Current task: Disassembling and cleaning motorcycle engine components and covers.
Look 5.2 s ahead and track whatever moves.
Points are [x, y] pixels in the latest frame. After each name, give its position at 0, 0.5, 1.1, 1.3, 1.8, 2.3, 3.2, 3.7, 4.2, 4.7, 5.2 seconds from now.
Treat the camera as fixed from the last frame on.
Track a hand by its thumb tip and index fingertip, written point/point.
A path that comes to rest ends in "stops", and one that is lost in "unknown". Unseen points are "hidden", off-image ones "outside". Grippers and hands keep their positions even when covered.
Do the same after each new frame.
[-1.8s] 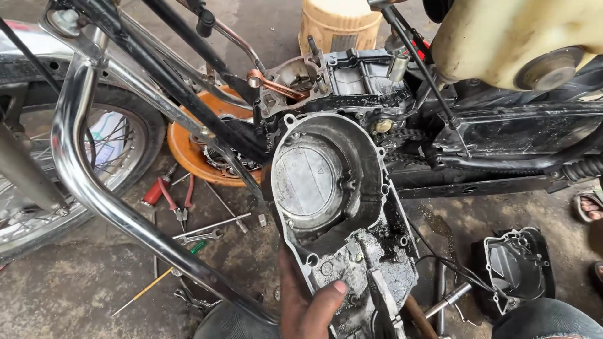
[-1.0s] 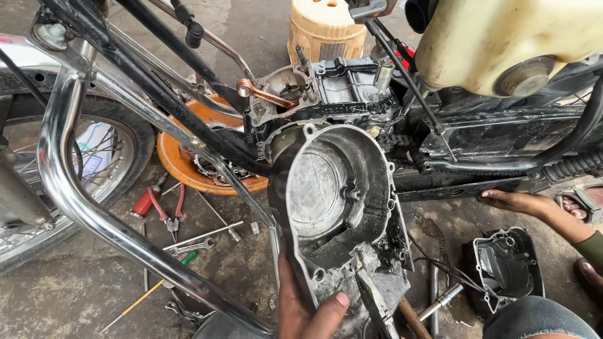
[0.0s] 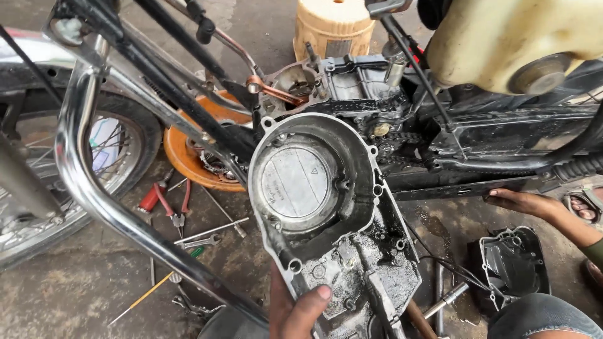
black and silver engine side cover: [334, 226] [342, 239] [346, 238] [343, 239] [347, 236] [345, 231] [357, 240] [356, 235] [354, 235] [350, 232] [358, 244]
red-handled combination pliers: [384, 306] [391, 296] [382, 303] [374, 303] [367, 293] [388, 302] [393, 305] [396, 307] [400, 309] [396, 319] [420, 302]
left hand: [322, 290]/[280, 247] [326, 288]/[293, 233] [330, 286]/[298, 235] [331, 285]/[296, 230] [336, 288]/[299, 231] [342, 289]/[300, 230] [355, 286]/[308, 235] [356, 289]/[310, 228] [357, 289]/[309, 231] [349, 287]/[307, 225] [349, 291]/[314, 222]
right hand: [516, 203]/[487, 204] [519, 203]/[490, 202] [526, 205]/[492, 204] [512, 197]/[483, 200] [512, 194]/[483, 193] [505, 191]/[483, 188] [502, 202]/[481, 191] [494, 184]/[476, 177] [487, 187]/[476, 174] [473, 183]/[459, 174] [497, 177]/[475, 178]

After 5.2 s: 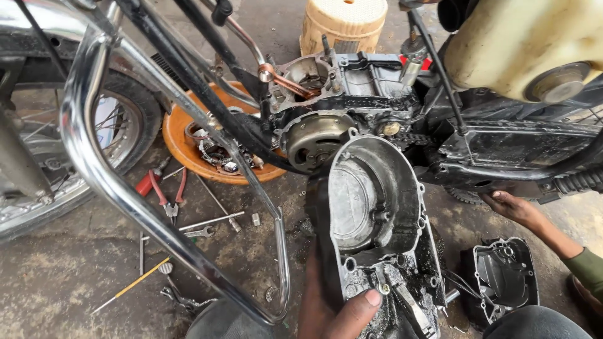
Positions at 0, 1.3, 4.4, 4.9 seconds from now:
black and silver engine side cover: [379, 245] [367, 266] [363, 247] [349, 237]
red-handled combination pliers: [413, 309] [464, 298] [393, 326] hidden
left hand: [371, 293]/[329, 219] [359, 271]/[329, 242] [339, 297]/[316, 246] [308, 283]/[300, 236]
right hand: [500, 191]/[478, 190] [499, 190]/[481, 184] [498, 208]/[479, 200] [504, 212]/[483, 203]

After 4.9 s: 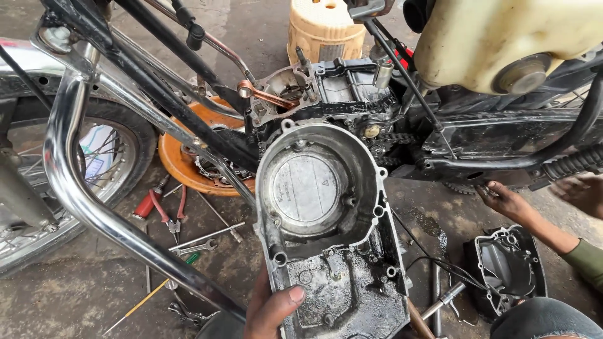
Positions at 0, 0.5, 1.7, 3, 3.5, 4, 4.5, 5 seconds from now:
black and silver engine side cover: [332, 235] [375, 257] [414, 224] [444, 249] [433, 246] [425, 242] [423, 217] [397, 214]
black clutch cable: [408, 79] [408, 79] [408, 79] [404, 88] [392, 84] [386, 86] [378, 92] [352, 93]
left hand: [292, 284]/[287, 240] [331, 319]/[321, 236] [304, 257]/[276, 225] [444, 123]/[443, 106] [430, 127]/[431, 107] [424, 132]/[426, 111] [421, 141]/[419, 129] [389, 155]/[388, 147]
right hand: [499, 194]/[478, 187] [473, 228]/[446, 234] [480, 227]/[482, 247] [504, 262]/[486, 271] [491, 256]/[486, 267] [492, 255]/[486, 266] [478, 232]/[465, 238] [456, 223]/[448, 228]

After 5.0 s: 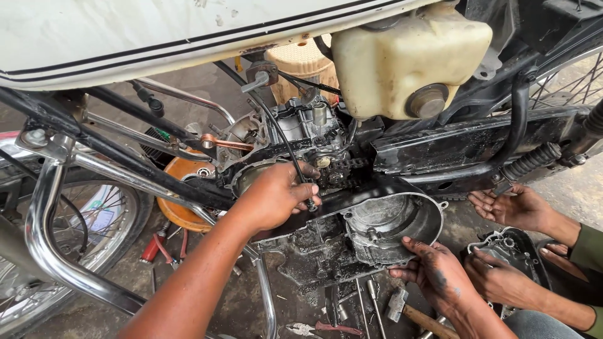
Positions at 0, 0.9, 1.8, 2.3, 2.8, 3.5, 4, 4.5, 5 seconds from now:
black and silver engine side cover: [353, 237] [352, 231] [375, 228] [370, 244] [354, 244] [322, 251] [309, 235] [310, 227] [317, 228]
black clutch cable: [281, 137] [270, 132] [259, 182] stops
left hand: [314, 189]/[317, 180] [314, 196]/[312, 188] [314, 286]/[289, 263] [312, 263]/[297, 262] [280, 266]/[227, 249] [262, 247]/[259, 242] [249, 226]/[249, 219] [301, 244]/[282, 233] [309, 233]/[303, 224]
right hand: [408, 240]/[402, 246] [398, 237]/[395, 243] [412, 229]/[405, 233] [412, 243]/[412, 252] [403, 246]/[401, 255] [329, 256]/[326, 226] [318, 222]/[316, 206] [321, 209]/[320, 196] [318, 214]/[316, 201]

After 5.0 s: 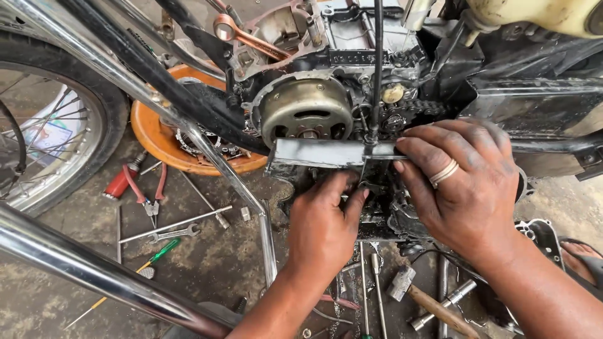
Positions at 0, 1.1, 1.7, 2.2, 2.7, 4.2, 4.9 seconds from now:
black and silver engine side cover: [384, 186] [384, 183] [376, 183] [381, 179] [373, 176] [383, 178] [384, 175]
brown rag: hidden outside outside outside outside outside [350, 316]
left hand: [363, 192]/[355, 178] [366, 184]/[359, 171] [362, 185]/[354, 172] [364, 178]/[354, 165] [365, 178]/[356, 165] [368, 178]/[358, 164] [371, 174]/[361, 159]
right hand: [395, 167]/[402, 145] [384, 197]/[397, 136] [408, 204]/[422, 157] [362, 332]/[368, 329] [348, 298]/[357, 310] outside outside

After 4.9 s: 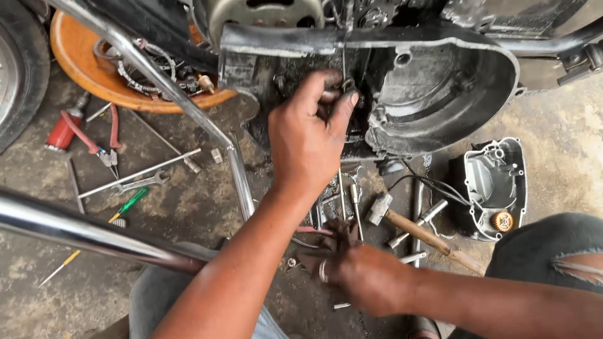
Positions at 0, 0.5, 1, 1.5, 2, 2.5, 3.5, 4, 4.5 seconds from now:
left hand: [352, 95]/[339, 77] [349, 93]/[334, 76] [345, 105]/[333, 74] [337, 100]/[332, 74] [339, 104]/[331, 83] [341, 104]/[334, 81] [341, 100]/[340, 87] [338, 94]/[338, 89] [341, 98]/[341, 94]
right hand: [335, 287]/[334, 279] [384, 95]/[394, 88] [351, 95]/[349, 92] [351, 99]/[348, 94] [346, 103]/[346, 99] [348, 102]/[345, 102] [358, 101]/[366, 99] [359, 105]/[356, 96] [362, 107]/[355, 97]

